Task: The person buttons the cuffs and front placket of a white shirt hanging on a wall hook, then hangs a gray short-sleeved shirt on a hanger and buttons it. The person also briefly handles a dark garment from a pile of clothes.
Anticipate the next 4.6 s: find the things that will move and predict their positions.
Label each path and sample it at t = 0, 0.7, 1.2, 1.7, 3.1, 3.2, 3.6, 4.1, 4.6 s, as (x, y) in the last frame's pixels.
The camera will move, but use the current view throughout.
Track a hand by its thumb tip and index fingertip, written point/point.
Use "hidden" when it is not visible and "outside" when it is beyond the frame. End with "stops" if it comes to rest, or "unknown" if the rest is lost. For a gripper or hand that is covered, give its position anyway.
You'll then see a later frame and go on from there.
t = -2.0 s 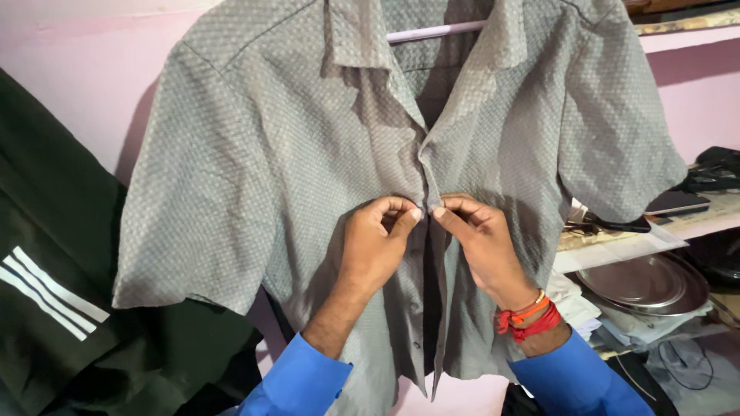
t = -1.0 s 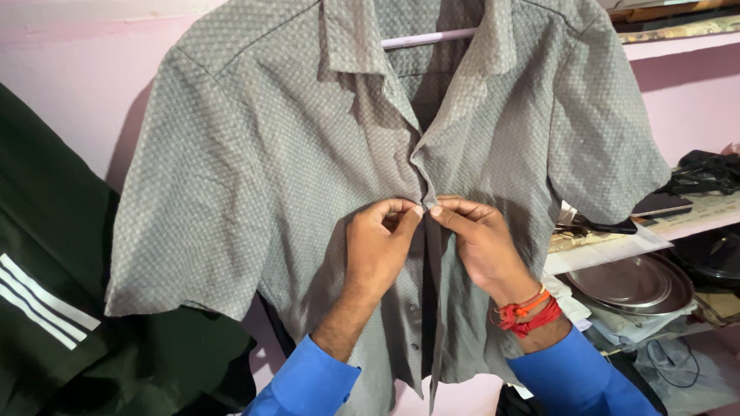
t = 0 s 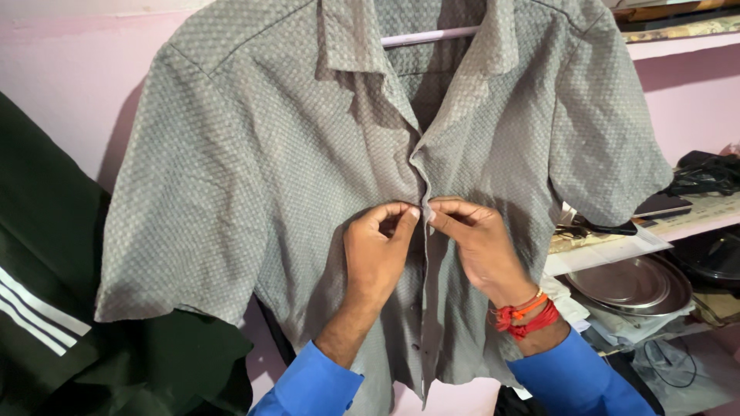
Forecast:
right hand: (435, 217)/(430, 207) (424, 219)/(426, 214) (420, 221)/(422, 212) (430, 206)/(423, 206) (429, 207)/(423, 211) (428, 206)/(420, 211) (415, 206)/(424, 198) (416, 141)/(424, 129) (413, 138)/(424, 119)

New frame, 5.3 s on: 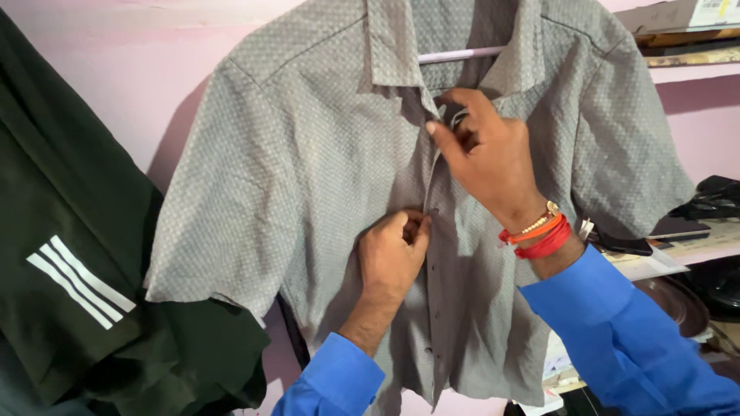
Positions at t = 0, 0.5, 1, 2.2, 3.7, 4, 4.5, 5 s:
gray short-sleeved shirt: (416, 180) (414, 179) (416, 183) (420, 185) (435, 176) (435, 179) (436, 187) (438, 187)
left hand: (428, 220)/(419, 222) (429, 220)/(421, 220) (433, 221)/(423, 221) (436, 223)/(428, 221) (443, 252)/(437, 244) (446, 250)/(438, 246) (448, 264)/(444, 260) (449, 269)/(445, 265)
right hand: (435, 126)/(451, 110) (439, 134)/(452, 116) (426, 180)/(464, 177) (442, 173)/(469, 173) (463, 255)/(466, 248) (463, 258)/(467, 253) (469, 270)/(464, 269) (469, 270)/(463, 264)

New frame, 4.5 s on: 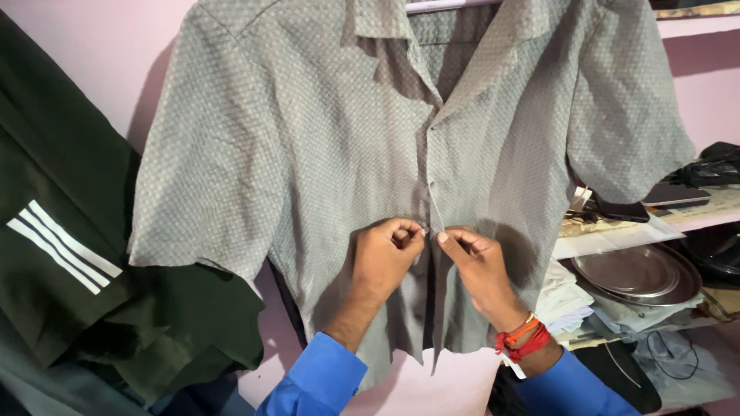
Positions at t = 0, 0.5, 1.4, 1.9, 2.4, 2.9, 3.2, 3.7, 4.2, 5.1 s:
left hand: (422, 233)/(418, 229) (423, 238)/(419, 235) (429, 230)/(422, 230) (430, 227)/(418, 233) (428, 219)/(420, 220) (430, 224)/(423, 220) (428, 220)/(421, 220) (430, 222)/(424, 221) (428, 226)/(420, 224) (441, 241)/(430, 242)
right hand: (442, 239)/(437, 238) (442, 239)/(436, 233) (435, 239)/(434, 234) (434, 238)/(436, 234) (441, 233)/(439, 227) (445, 224)/(438, 221) (441, 225)/(441, 220) (442, 220)/(441, 214) (448, 210)/(448, 207) (426, 152)/(445, 161)

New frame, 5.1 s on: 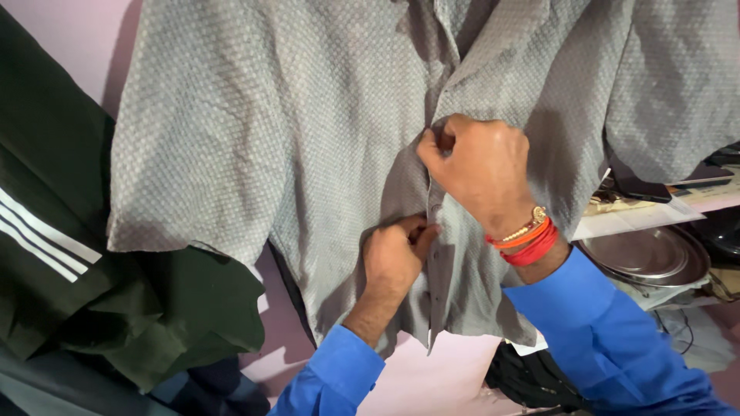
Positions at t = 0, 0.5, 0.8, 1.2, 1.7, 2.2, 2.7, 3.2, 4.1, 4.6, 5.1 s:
gray short-sleeved shirt: (417, 127) (423, 132) (420, 129) (413, 130) (421, 122) (434, 121) (431, 126) (421, 126) (419, 128) (419, 128) (425, 129)
left hand: (438, 228)/(426, 229) (440, 231)/(429, 232) (437, 228)/(426, 228) (433, 228)/(418, 234) (432, 237)/(420, 237) (423, 246)/(430, 235) (432, 244)/(428, 235) (431, 243)/(423, 237) (432, 253)/(427, 249) stops
right hand: (428, 134)/(447, 144) (445, 125)/(438, 146) (436, 151)/(439, 170) (420, 163)/(459, 170) (435, 213)/(455, 220) (437, 237)/(453, 231) (445, 241)/(451, 237) (441, 253)/(445, 245) (444, 255)/(447, 248) (444, 254)/(444, 247) (449, 253)/(448, 246)

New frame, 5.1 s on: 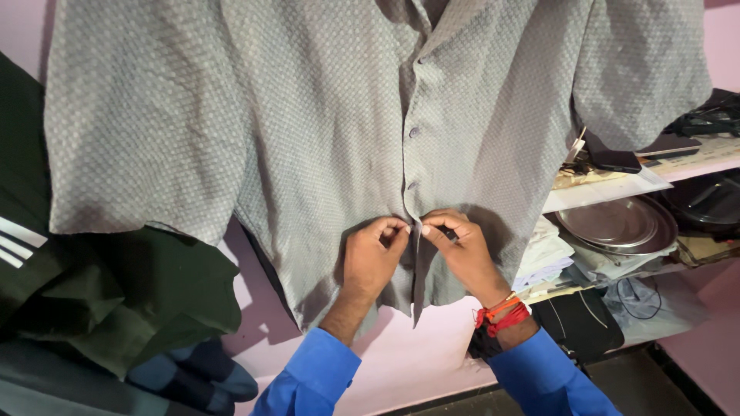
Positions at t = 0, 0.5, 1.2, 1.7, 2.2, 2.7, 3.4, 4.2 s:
left hand: (407, 230)/(403, 225) (402, 225)/(401, 222) (404, 222)/(402, 221) (401, 213)/(397, 216) (402, 213)/(400, 217) (397, 213)/(395, 218) (397, 216)/(400, 219) (402, 217)/(400, 220)
right hand: (423, 232)/(422, 225) (415, 229)/(414, 221) (412, 225)/(412, 220) (404, 225)/(407, 218) (405, 228)/(409, 221) (405, 232)/(405, 219) (404, 229)/(407, 217) (409, 227)/(410, 212)

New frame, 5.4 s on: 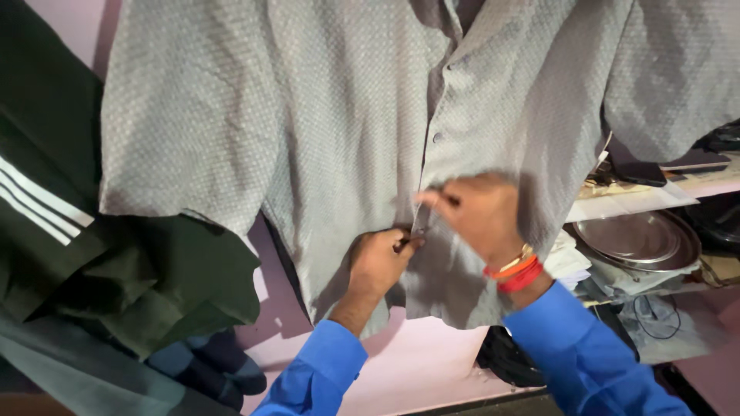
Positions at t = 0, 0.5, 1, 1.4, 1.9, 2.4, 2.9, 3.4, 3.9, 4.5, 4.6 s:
gray short-sleeved shirt: (421, 109) (423, 114) (426, 122) (422, 120) (415, 123) (410, 116) (386, 109) (391, 106) stops
left hand: (423, 241)/(410, 241) (422, 256)/(410, 253) (408, 292)/(420, 289) (416, 268)/(409, 262) (425, 271)/(419, 267) (427, 277)/(421, 272) (418, 267)/(414, 264) (421, 266)/(418, 262) (426, 258)/(417, 260) (415, 251)/(411, 254) (414, 254)/(409, 256)
right hand: (419, 195)/(454, 205) (412, 219)/(439, 224) (434, 263)/(441, 247) (431, 269)/(435, 263) (436, 276)/(434, 270) (440, 276)/(433, 272) (435, 268)/(425, 263) (434, 270)/(430, 263) (426, 265)/(434, 258) (422, 267)/(428, 257) (421, 267)/(427, 258)

